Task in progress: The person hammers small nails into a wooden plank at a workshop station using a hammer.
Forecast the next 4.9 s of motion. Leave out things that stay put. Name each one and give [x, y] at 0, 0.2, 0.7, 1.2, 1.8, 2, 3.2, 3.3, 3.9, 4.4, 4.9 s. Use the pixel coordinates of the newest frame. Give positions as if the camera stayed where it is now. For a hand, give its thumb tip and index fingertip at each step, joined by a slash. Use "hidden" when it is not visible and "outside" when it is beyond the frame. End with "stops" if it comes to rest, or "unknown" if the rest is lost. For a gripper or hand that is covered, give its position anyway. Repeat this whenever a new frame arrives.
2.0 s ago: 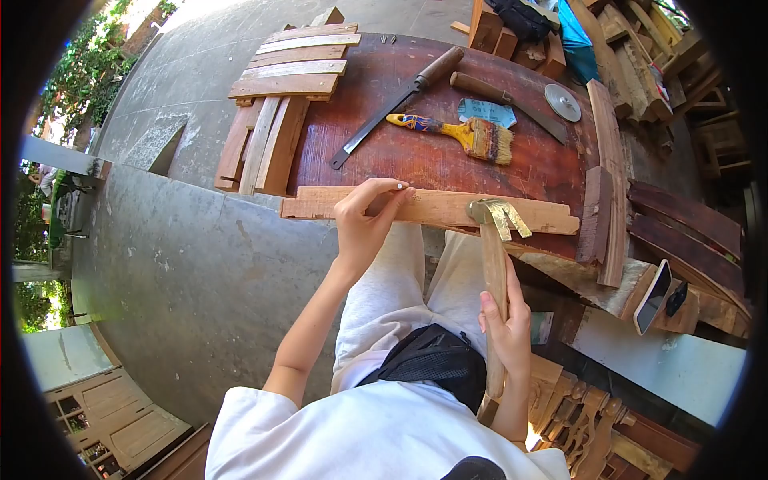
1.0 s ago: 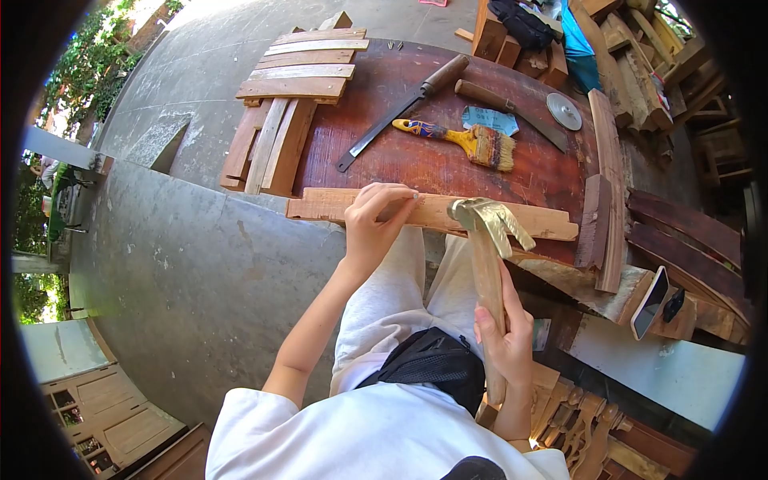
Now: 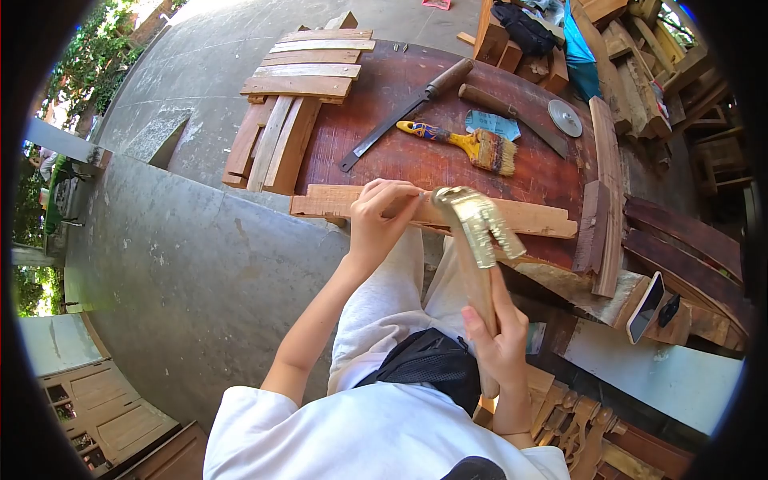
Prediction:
claw hammer with wooden handle: [475, 274] [502, 258] [512, 266] [498, 269] [499, 270] [499, 270] [497, 269] [494, 269] [466, 272] [475, 277] [509, 258]
right hand: [460, 310]/[482, 261] [489, 290]/[512, 247] [501, 292]/[521, 255] [489, 296]/[509, 259] unknown

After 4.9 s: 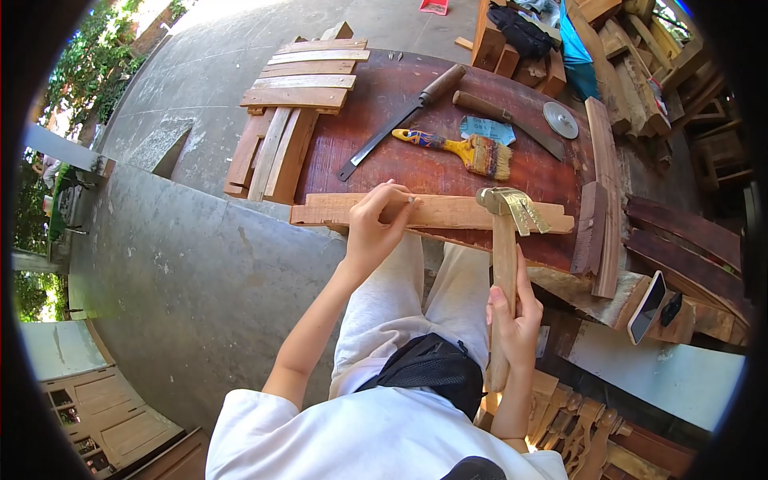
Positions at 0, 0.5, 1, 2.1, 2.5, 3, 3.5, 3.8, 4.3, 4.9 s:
claw hammer with wooden handle: [504, 262] [488, 267] [485, 267] [485, 268] [485, 268] [465, 280] [448, 272] [479, 268] [506, 263] [451, 268]
right hand: [492, 287]/[516, 247] [479, 289]/[502, 250] [477, 288]/[499, 249] [476, 288]/[498, 250] [476, 288]/[498, 248] [449, 309]/[474, 258] [440, 304]/[462, 254] [463, 304]/[484, 256] [496, 285]/[516, 248] [442, 302]/[464, 252]

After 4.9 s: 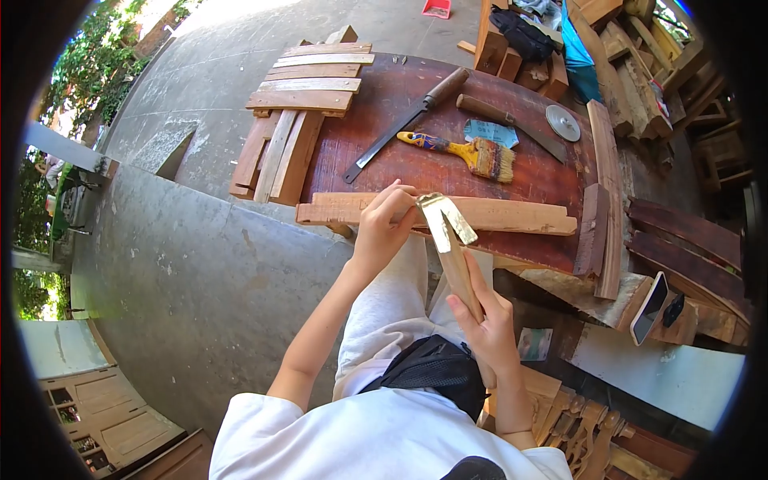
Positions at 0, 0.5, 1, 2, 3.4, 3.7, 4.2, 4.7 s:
claw hammer with wooden handle: [456, 269] [459, 275] [504, 252] [499, 253] [477, 270] [461, 258] [473, 250] [493, 250]
right hand: [446, 302]/[468, 253] [450, 309]/[470, 260] [494, 265]/[515, 230] [489, 268]/[509, 235] [464, 293]/[489, 240] [451, 289]/[472, 238] [462, 279]/[483, 233] [486, 272]/[504, 238]

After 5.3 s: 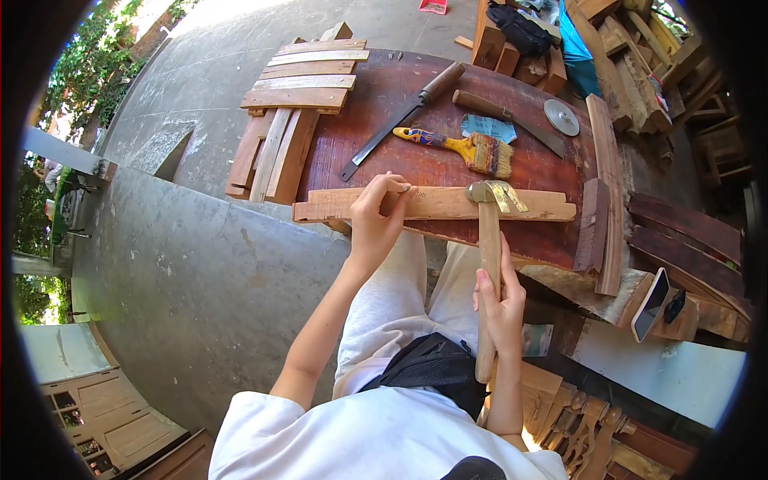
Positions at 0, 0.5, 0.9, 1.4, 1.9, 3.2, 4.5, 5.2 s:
claw hammer with wooden handle: [490, 248] [484, 251] [479, 254] [461, 256] [497, 242] [495, 251] [453, 249] [450, 247]

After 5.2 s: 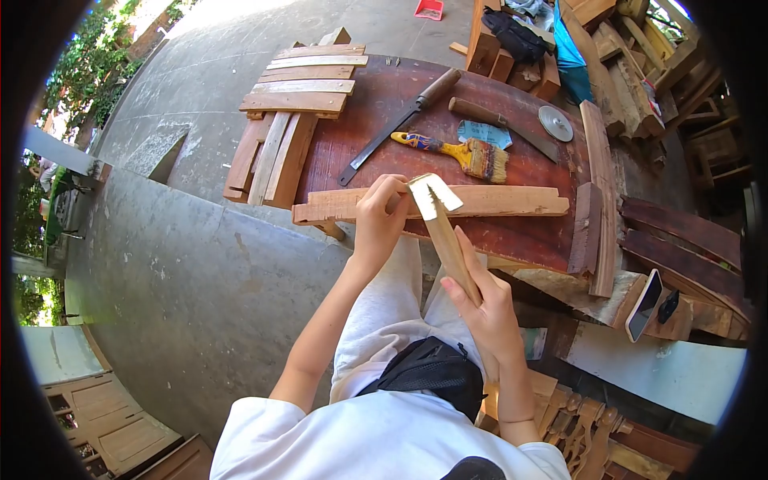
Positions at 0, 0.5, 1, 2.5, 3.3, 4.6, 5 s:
claw hammer with wooden handle: [449, 250] [496, 254] [511, 272] [512, 260] [492, 278] [486, 277] [473, 275]
long notched wooden plank: [418, 204] [418, 204] [446, 198] [428, 217] [453, 218] stops
small metal nail: [408, 188] [406, 183] [369, 174] [383, 182] [416, 204] [427, 209] [431, 210]
left hand: [407, 194]/[402, 189] [405, 186]/[397, 189] [373, 178]/[367, 178] [386, 185]/[380, 187] [418, 208]/[417, 203] [424, 213]/[423, 208] [423, 212]/[423, 207]
right hand: [444, 282]/[461, 229] [488, 283]/[508, 242] [499, 295]/[519, 260] [499, 284]/[516, 253] [482, 298]/[494, 276] [471, 301]/[492, 273] [457, 298]/[483, 261]

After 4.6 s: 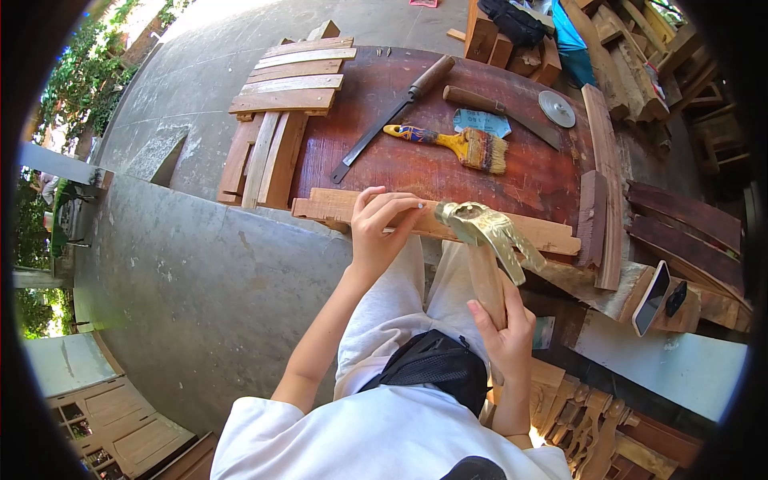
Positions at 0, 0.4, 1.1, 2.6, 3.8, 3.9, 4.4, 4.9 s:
claw hammer with wooden handle: [484, 276] [470, 274] [460, 278] [486, 265] [489, 265] [488, 265] [485, 268] [469, 282]
right hand: [468, 301]/[491, 271] [454, 298]/[480, 259] [451, 300]/[473, 260] [475, 286]/[494, 261] [474, 285]/[489, 263] [474, 285]/[490, 263] [468, 293]/[489, 259] [448, 300]/[475, 258]

